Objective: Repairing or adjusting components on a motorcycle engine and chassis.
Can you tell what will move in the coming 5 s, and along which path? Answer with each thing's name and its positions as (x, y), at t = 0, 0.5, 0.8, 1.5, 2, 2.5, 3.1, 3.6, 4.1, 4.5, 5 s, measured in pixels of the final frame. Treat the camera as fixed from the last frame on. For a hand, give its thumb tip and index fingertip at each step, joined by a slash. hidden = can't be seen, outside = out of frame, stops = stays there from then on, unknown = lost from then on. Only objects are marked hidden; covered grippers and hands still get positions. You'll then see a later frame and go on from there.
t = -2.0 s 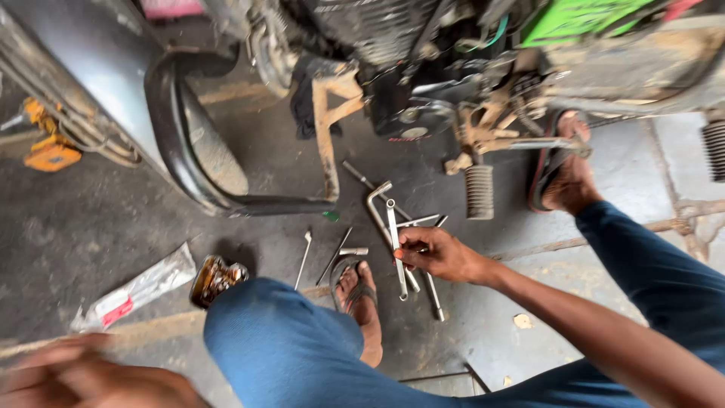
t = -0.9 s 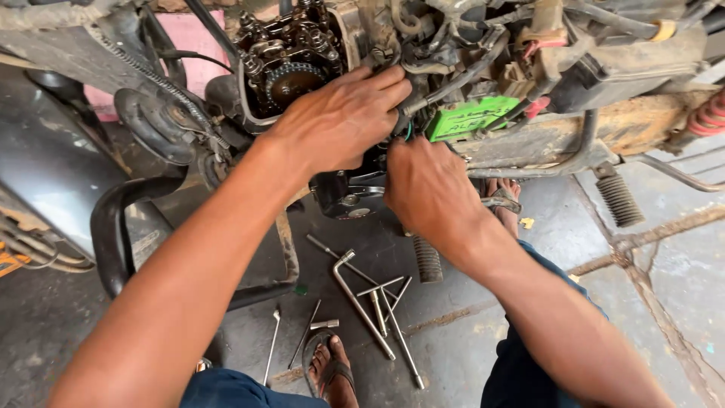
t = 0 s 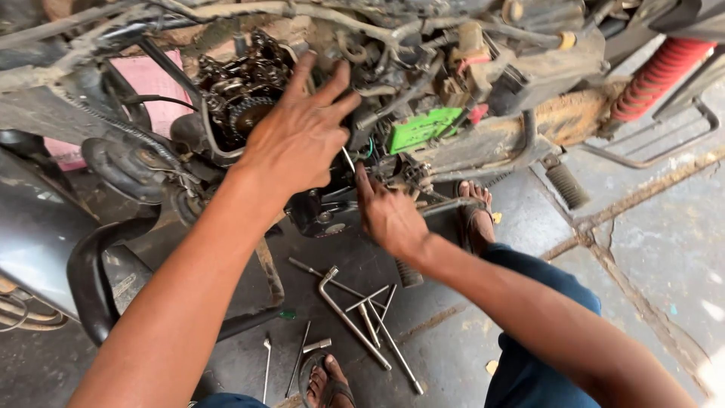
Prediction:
silver ring spanner: (352, 167) (358, 166) (361, 176) (367, 196) (371, 211) (363, 174) (383, 189) hidden hidden hidden hidden
left hand: (311, 163)/(318, 152) (330, 148)/(325, 147) (335, 151)/(331, 144) (345, 153)/(340, 147) (342, 160)/(337, 145) (326, 161)/(338, 143) (344, 149)/(336, 136) (342, 146)/(335, 141) (334, 148)/(330, 145) (328, 158)/(324, 143) (328, 152)/(322, 140)
right hand: (368, 204)/(366, 164) (372, 195)/(364, 166) (360, 204)/(365, 176) (387, 205)/(377, 153) (361, 196)/(354, 165) (381, 223)/(379, 162) (394, 211)/(378, 166) (380, 190)/(376, 161) (372, 194)/(373, 168) (361, 178)/(364, 170) (346, 202)/(355, 181)

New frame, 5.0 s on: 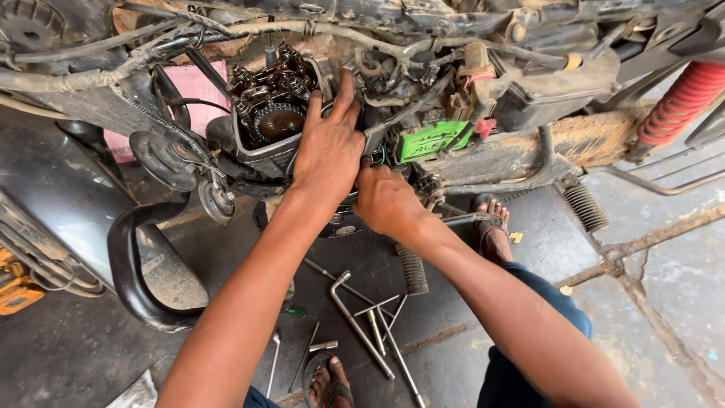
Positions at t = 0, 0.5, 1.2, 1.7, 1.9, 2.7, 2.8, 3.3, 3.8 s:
left hand: (341, 152)/(337, 140) (346, 154)/(335, 138) (338, 156)/(334, 145) (338, 156)/(344, 151) (340, 155)/(347, 146) (327, 150)/(339, 149) (321, 152)/(339, 147) (325, 152)/(337, 149) (334, 145)/(335, 152)
right hand: (356, 201)/(367, 182) (358, 205)/(370, 167) (364, 208)/(378, 158) (364, 181)/(392, 160) (359, 170)/(392, 156) (357, 182)/(399, 174) (362, 187)/(401, 176) (374, 196)/(389, 184) (385, 209)/(395, 185)

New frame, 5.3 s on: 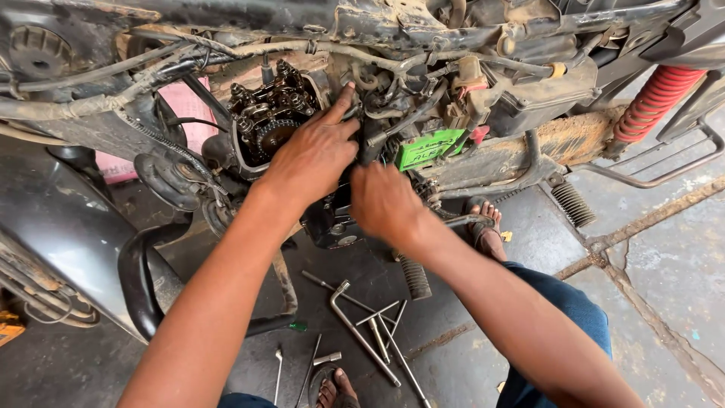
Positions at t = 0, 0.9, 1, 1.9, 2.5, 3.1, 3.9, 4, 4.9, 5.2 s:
silver ring spanner: hidden (368, 179) (381, 178) (403, 210) (415, 215) (405, 204) hidden hidden hidden hidden
left hand: (324, 158)/(338, 158) (325, 174)/(339, 160) (330, 172)/(341, 158) (355, 170)/(351, 150) (353, 175)/(355, 149) (372, 217)/(375, 187) (380, 195)/(380, 174) (381, 199)/(383, 171) (384, 193)/(382, 177) (375, 186)/(385, 178)
right hand: (353, 198)/(363, 186) (391, 220)/(383, 181) (400, 231)/(392, 174) (414, 229)/(401, 202) (433, 233)/(410, 212) (420, 220)/(410, 212) (392, 199)/(398, 185) (376, 198)/(384, 191) (403, 222)/(400, 181) (370, 185)/(380, 168)

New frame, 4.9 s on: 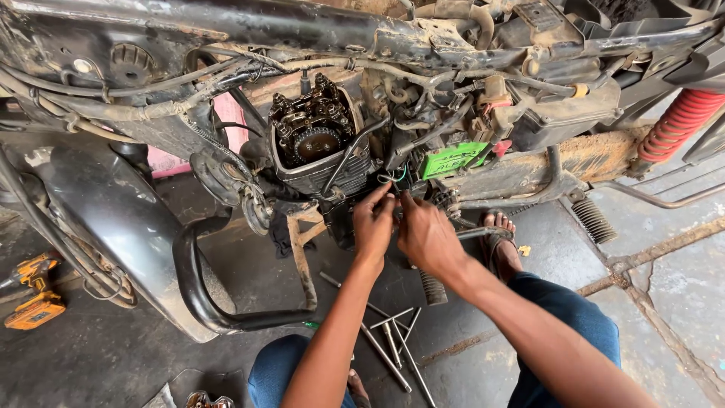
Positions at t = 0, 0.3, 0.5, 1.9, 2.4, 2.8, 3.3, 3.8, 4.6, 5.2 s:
silver ring spanner: hidden hidden hidden hidden hidden (390, 193) (406, 223) (402, 232) (426, 233) (430, 232)
left hand: (393, 197)/(392, 181) (385, 190)/(394, 182) (380, 193)/(384, 176) (386, 201)/(383, 173) (383, 198)/(384, 178) (382, 206)/(388, 195) (377, 194)/(375, 178) (388, 187)/(384, 175) (381, 185)/(377, 167) (381, 187)/(381, 169)
right hand: (408, 225)/(409, 186) (380, 188)/(391, 172) (389, 206)/(396, 193) (385, 187)/(393, 178) (393, 221)/(398, 188) (406, 248)/(408, 195) (414, 247)/(404, 225) (401, 244)/(397, 256) (421, 253)/(415, 251) (427, 247)/(422, 259)

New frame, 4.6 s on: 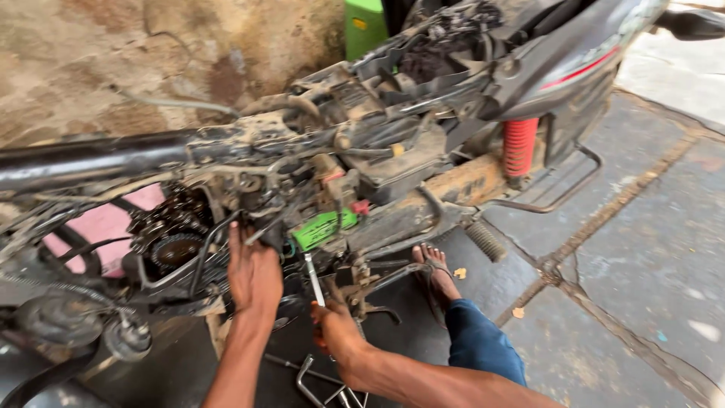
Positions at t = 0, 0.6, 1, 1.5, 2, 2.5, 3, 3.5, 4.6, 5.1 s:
silver ring spanner: (317, 290) (315, 290) (314, 290) (310, 292) (292, 307) hidden hidden hidden hidden (284, 266)
left hand: (263, 254)/(257, 237) (262, 256)/(260, 238) (263, 253)/(260, 235) (263, 250)/(261, 236) (255, 285)/(254, 271) (282, 277)/(281, 259) (266, 275)/(267, 256) (278, 281)/(277, 258) (280, 276)/(281, 254) (284, 283)/(285, 265)
right hand: (315, 312)/(311, 311) (315, 306)/(312, 319) (314, 305)/(311, 319) (315, 311)/(309, 326) (311, 332)/(299, 328) (304, 297)/(296, 271) (268, 271)/(279, 247) (306, 313)/(298, 257) (297, 296)/(290, 260) (318, 317)/(303, 265)

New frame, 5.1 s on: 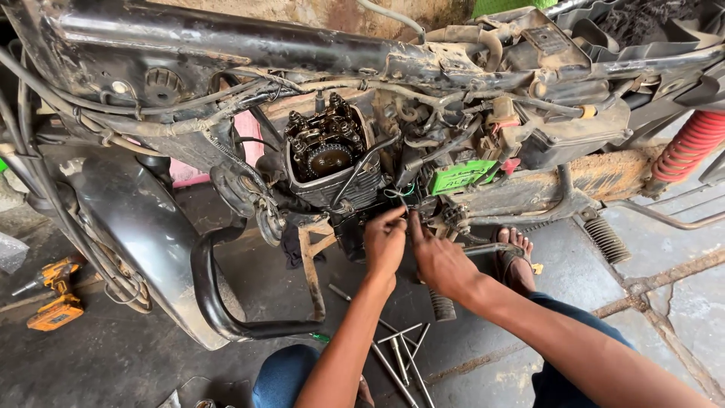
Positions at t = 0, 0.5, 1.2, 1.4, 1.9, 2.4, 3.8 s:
left hand: (403, 223)/(405, 207) (397, 212)/(401, 191) (405, 217)/(402, 201) (396, 212)/(395, 194) (398, 212)/(403, 209) (400, 213)/(400, 196) (395, 209)/(394, 194)
right hand: (427, 262)/(423, 212) (405, 226)/(414, 204) (417, 252)/(421, 202) (413, 232)/(413, 205) (424, 258)/(417, 210) (421, 238)/(418, 199) (391, 222)/(401, 205)

